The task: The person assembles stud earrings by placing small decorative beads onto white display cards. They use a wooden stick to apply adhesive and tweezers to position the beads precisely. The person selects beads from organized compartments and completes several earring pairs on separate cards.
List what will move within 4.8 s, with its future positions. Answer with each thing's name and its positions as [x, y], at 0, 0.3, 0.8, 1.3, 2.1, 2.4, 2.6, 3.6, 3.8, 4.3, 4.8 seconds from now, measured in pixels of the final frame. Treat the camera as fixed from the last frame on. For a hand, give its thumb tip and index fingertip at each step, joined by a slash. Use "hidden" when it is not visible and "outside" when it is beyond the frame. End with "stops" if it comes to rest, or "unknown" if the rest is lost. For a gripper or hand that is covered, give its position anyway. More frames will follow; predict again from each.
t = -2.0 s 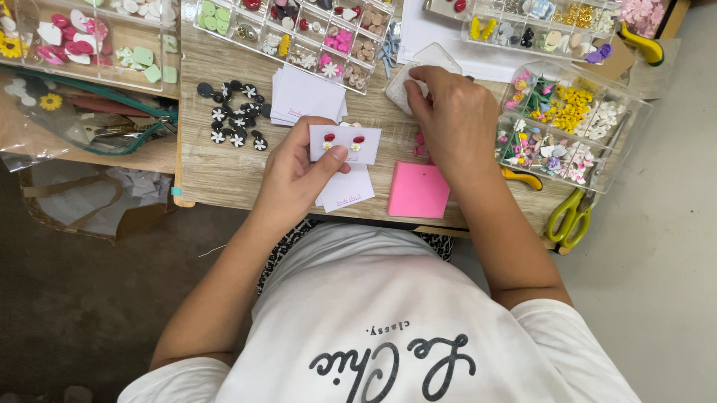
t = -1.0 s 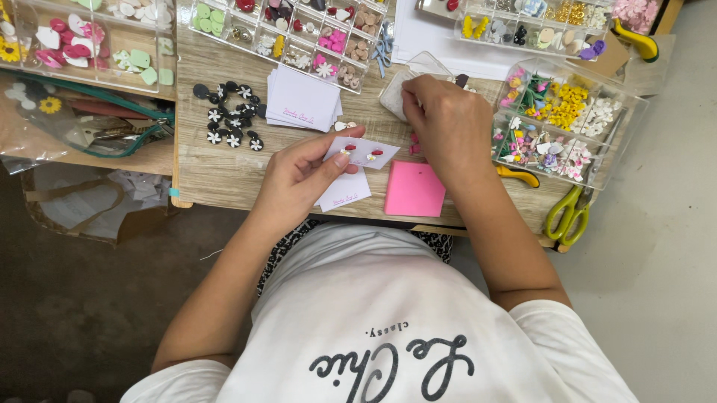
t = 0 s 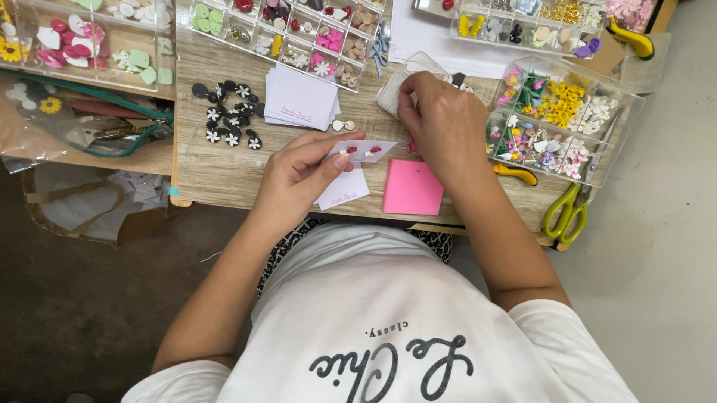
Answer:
white display card with red and daisy studs: [363, 151] [361, 151] [408, 168] [426, 170] [430, 189] [439, 212] [440, 213] [437, 225] [434, 229] stops
left hand: [346, 158]/[359, 138] [344, 160]/[357, 140] [391, 169]/[412, 157] [408, 171]/[431, 158] [410, 191]/[431, 180] [425, 211]/[426, 198] [428, 211]/[427, 198] [414, 213]/[411, 199] [413, 218]/[411, 202] [408, 214]/[405, 197] [408, 214]/[403, 197]
right hand: [410, 95]/[412, 96] [416, 98]/[418, 96] [427, 104]/[431, 107] [428, 111]/[432, 106] [438, 141]/[444, 140] [437, 184]/[438, 176] [438, 190]/[437, 183] [430, 207]/[432, 202] [422, 212]/[426, 208] [418, 210]/[420, 205] [424, 207]/[424, 204]

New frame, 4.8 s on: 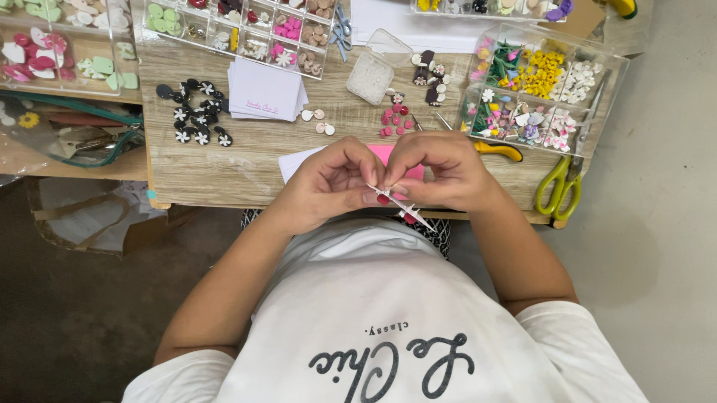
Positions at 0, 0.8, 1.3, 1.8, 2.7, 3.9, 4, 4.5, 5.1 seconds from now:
white display card with red and daisy studs: [400, 206] [394, 175] [368, 133] [348, 152] [348, 134] [345, 116] [352, 119] [361, 125] [365, 128]
round pink stud earring: hidden hidden hidden hidden hidden [406, 138] [409, 139] [383, 144] [385, 140]
left hand: [377, 197]/[372, 179] [367, 174]/[359, 158] [337, 136]/[337, 134] [328, 143]/[323, 134] [352, 150]/[340, 118] [349, 135]/[339, 115] [355, 137]/[346, 117] [367, 146]/[358, 128] [371, 149]/[360, 126]
right hand: [389, 187]/[390, 183] [400, 148]/[384, 146] [392, 131]/[389, 129] [373, 136]/[372, 124] [389, 129]/[384, 123] [417, 142]/[421, 129] [411, 154]/[413, 133] [388, 142]/[390, 132] [390, 138]/[406, 130]

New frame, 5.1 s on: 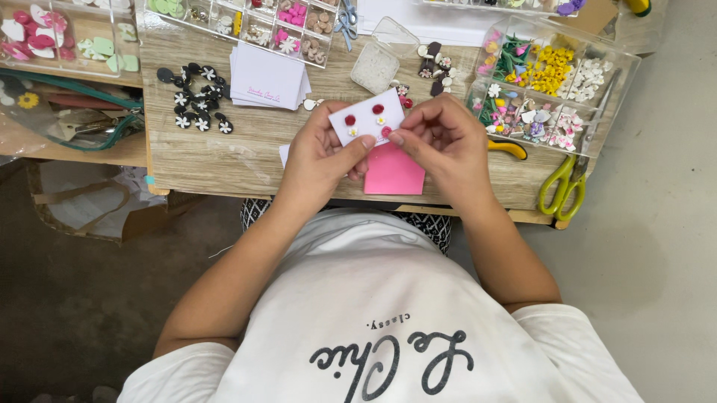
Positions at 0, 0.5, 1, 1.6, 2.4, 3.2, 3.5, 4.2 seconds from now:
white display card with red and daisy studs: [366, 120] [348, 111] [335, 105] [361, 97] [371, 104] [354, 112] [323, 117] [259, 112]
round pink stud earring: [387, 132] [364, 124] [352, 115] [379, 104] [391, 106] [374, 117] [343, 127] [280, 120]
round pink stud earring: hidden hidden hidden [367, 134] [371, 131] [349, 134] [318, 142] [253, 133]
left hand: [372, 142]/[361, 118] [348, 130]/[330, 94] [326, 130]/[318, 90] [344, 126]/[342, 83] [356, 130]/[358, 88] [339, 139]/[335, 95] [324, 148]/[324, 118] [276, 117]/[273, 118]
right hand: [391, 130]/[408, 123] [412, 131]/[408, 124] [386, 129]/[381, 128] [373, 140]/[372, 127] [375, 134]/[382, 123] [395, 114]/[394, 109] [362, 121]/[363, 124] [349, 108]/[350, 103]

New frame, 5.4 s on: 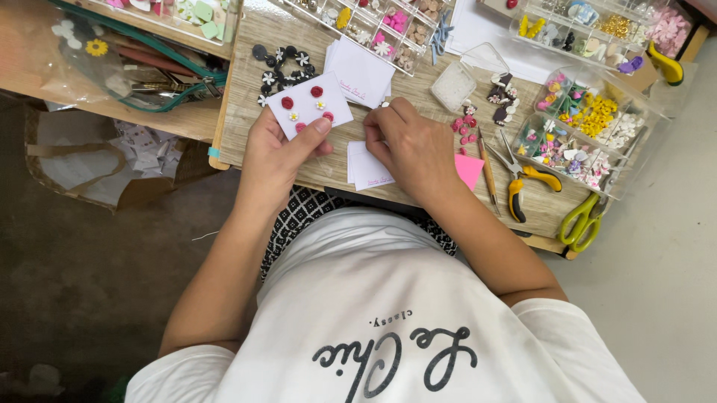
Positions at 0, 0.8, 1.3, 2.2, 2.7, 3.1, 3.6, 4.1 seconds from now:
white display card with red and daisy studs: [309, 105] [378, 185] [390, 196] [427, 177] [406, 171] [249, 135] [244, 131] [279, 123]
round pink stud earring: [328, 116] hidden hidden hidden hidden [270, 146] [263, 139] [297, 135]
round pink stud earring: [300, 128] hidden hidden hidden hidden [244, 150] [238, 150] hidden
left hand: [328, 122]/[314, 114] [399, 200]/[391, 182] [410, 211]/[404, 194] [435, 187]/[427, 169] [412, 181]/[402, 165] [271, 148]/[259, 138] [261, 144]/[247, 132] [268, 139]/[278, 128]
right hand: [368, 125]/[372, 123] [412, 176]/[406, 171] [425, 186]/[419, 185] [469, 188]/[455, 180] [441, 180]/[434, 175] [355, 142]/[354, 135] [329, 130]/[331, 129] [342, 139]/[348, 138]

